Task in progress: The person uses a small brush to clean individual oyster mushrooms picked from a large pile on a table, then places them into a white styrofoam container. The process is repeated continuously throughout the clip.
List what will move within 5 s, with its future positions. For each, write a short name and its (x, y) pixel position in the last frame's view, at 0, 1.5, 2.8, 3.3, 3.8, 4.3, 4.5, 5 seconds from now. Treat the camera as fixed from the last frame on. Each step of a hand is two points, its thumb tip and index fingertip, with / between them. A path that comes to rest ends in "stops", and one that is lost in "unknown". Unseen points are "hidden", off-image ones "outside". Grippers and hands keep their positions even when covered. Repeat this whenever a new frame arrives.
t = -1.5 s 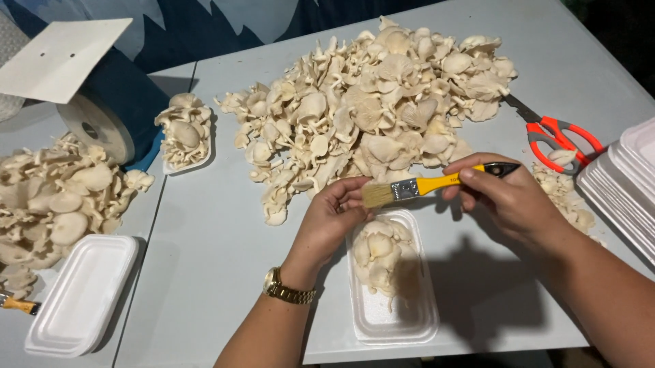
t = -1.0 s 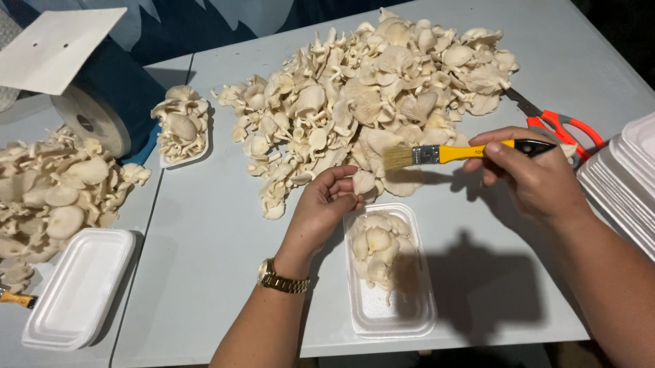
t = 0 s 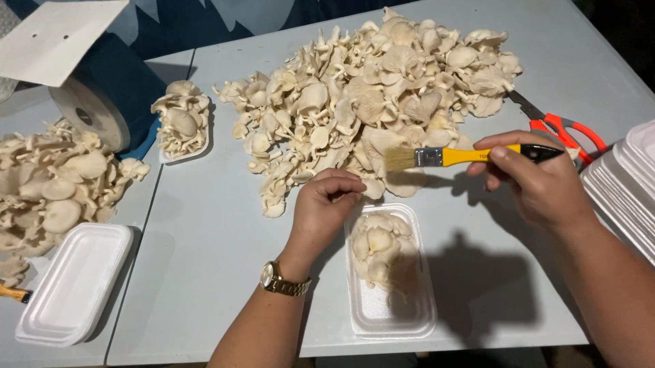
yellow-handled paintbrush: (471, 155) (453, 171) (464, 161) (460, 164) stops
small oyster mushroom: (372, 188) (365, 189) (381, 290) stops
left hand: (360, 195)/(366, 188) (354, 192)/(355, 195) (382, 305)/(385, 306) (343, 189)/(343, 195) (337, 187)/(341, 191) (266, 151)/(269, 145) (275, 139)/(282, 126) (267, 125)/(274, 116)
right hand: (493, 150)/(476, 148) (475, 163)/(459, 161) (481, 154)/(467, 152) (476, 158)/(462, 156) stops

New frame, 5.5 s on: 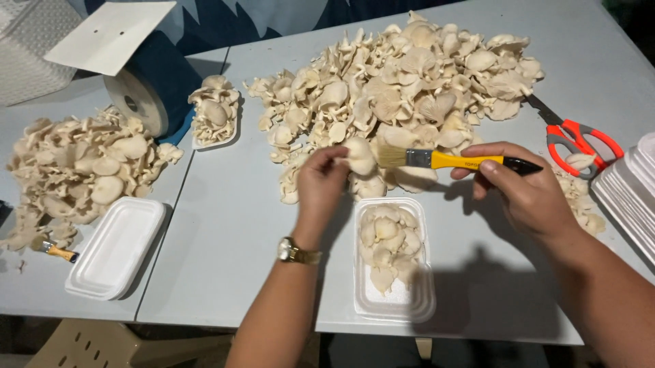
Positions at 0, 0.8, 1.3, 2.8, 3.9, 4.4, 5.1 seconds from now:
broad oyster mushroom: hidden hidden hidden hidden (294, 124) (315, 174) (320, 207)
left hand: (347, 166)/(351, 152) (358, 175)/(360, 174) (298, 133)/(301, 119) (278, 125)/(283, 121) (294, 132)/(301, 119) (314, 182)/(314, 187) (315, 236)/(304, 216)
right hand: (483, 165)/(464, 156) (467, 167)/(452, 163) (477, 163)/(462, 158) (474, 166)/(459, 163) stops

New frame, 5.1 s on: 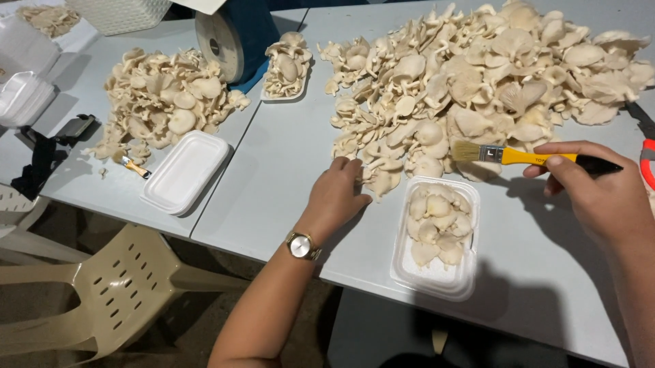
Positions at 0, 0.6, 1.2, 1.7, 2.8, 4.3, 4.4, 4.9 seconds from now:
yellow-handled paintbrush: (534, 158) (534, 160) (537, 159) (516, 160) (525, 156) (521, 164) (523, 161) (567, 139)
broad oyster mushroom: (377, 174) (381, 178) (406, 124) (445, 133) (430, 132) (444, 143) stops
left hand: (366, 200)/(359, 179) (369, 196)/(370, 206) (395, 138)/(399, 142) (430, 145)/(439, 142) (430, 148)/(431, 150) (431, 161)/(446, 146) (431, 161)/(445, 148) (427, 156)/(439, 143)
right hand: (552, 157)/(537, 151) (551, 158)/(537, 153) (564, 158)/(544, 153) (544, 167)/(524, 156) (552, 161)/(534, 151) (550, 168)/(531, 156) (554, 164)/(533, 154) (599, 143)/(578, 132)

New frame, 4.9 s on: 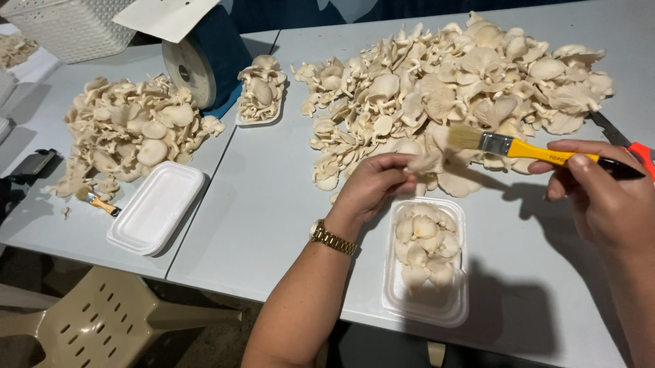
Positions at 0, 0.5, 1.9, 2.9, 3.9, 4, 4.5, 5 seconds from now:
yellow-handled paintbrush: (542, 154) (498, 178) (524, 165) (526, 166) (518, 169) stops
broad oyster mushroom: (426, 163) (420, 170) (407, 154) (440, 274) stops
small oyster mushroom cluster: hidden hidden hidden (347, 201) (347, 201) (347, 201) (349, 201) (358, 167)
left hand: (409, 177)/(420, 163) (406, 169)/(412, 160) (392, 158)/(397, 143) (435, 316)/(444, 319) (340, 196)/(346, 190) (330, 193)/(341, 187) (340, 210)/(338, 210) (352, 154)/(352, 153)
right hand: (574, 158)/(553, 147) (528, 181)/(508, 173) (552, 166)/(535, 158) (549, 165)/(532, 158) (540, 169)/(522, 164) (538, 170)/(522, 166) stops

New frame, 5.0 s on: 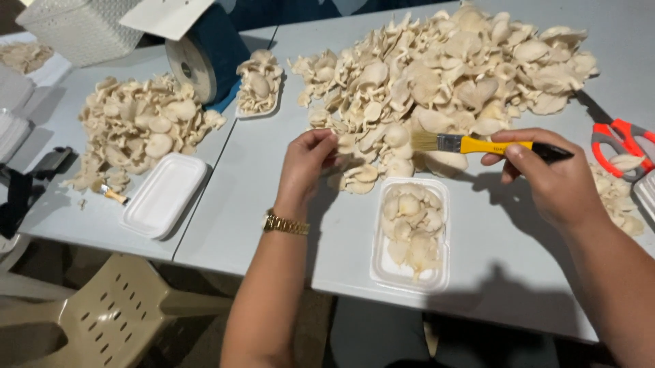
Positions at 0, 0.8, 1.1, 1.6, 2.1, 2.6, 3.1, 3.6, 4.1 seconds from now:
yellow-handled paintbrush: (489, 146) (477, 146) (481, 145) (484, 143) (495, 139) (493, 141) (505, 136) stops
small oyster mushroom cluster: (343, 149) (398, 133) (398, 133) (404, 138) (407, 142) (408, 144) (408, 141) (409, 142) (403, 141)
left hand: (337, 137)/(337, 136) (391, 130)/(392, 125) (400, 137)/(395, 128) (409, 146)/(407, 137) (406, 146)/(400, 138) (407, 151)/(405, 139) (397, 148)/(402, 143) (400, 147)/(405, 144) (403, 146)/(400, 137)
right hand: (508, 147)/(493, 143) (500, 147)/(481, 139) (506, 144)/(489, 138) (511, 147)/(492, 139) (523, 137)/(503, 133) (524, 143)/(503, 136) (534, 134)/(513, 130) (529, 133)/(510, 130) (536, 139)/(516, 132)

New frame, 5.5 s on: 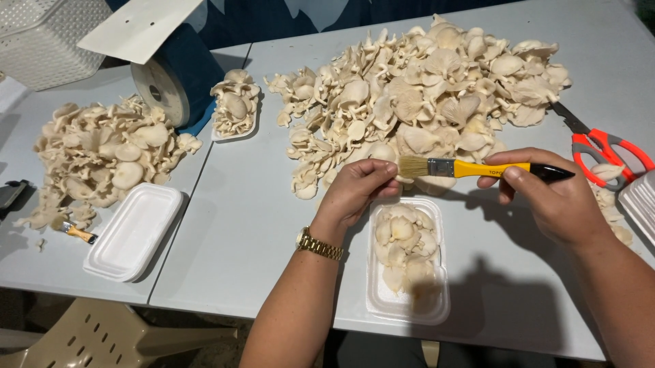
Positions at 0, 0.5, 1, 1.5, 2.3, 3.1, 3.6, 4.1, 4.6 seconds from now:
yellow-handled paintbrush: (482, 170) (482, 169) (483, 168) (483, 169) (479, 169) (483, 164) (496, 157) (493, 160) (468, 192)
small oyster mushroom cluster: (402, 178) (399, 178) (394, 183) (391, 178) (384, 170) (385, 169) (389, 275) (393, 283) (396, 282)
left hand: (394, 170)/(399, 168) (393, 168)/(399, 166) (393, 170)/(399, 169) (387, 164)/(394, 163) (376, 155)/(378, 164) (378, 157)/(384, 165) (394, 267)/(396, 271) (385, 287)/(385, 274) (355, 212)/(350, 202)
right hand: (506, 169)/(487, 164) (507, 171)/(490, 163) (508, 170)/(490, 162) (509, 171)/(491, 163) (502, 176)/(488, 163) (505, 169)/(491, 160) (513, 156)/(499, 151) (511, 161)/(497, 154) (501, 195)/(474, 182)

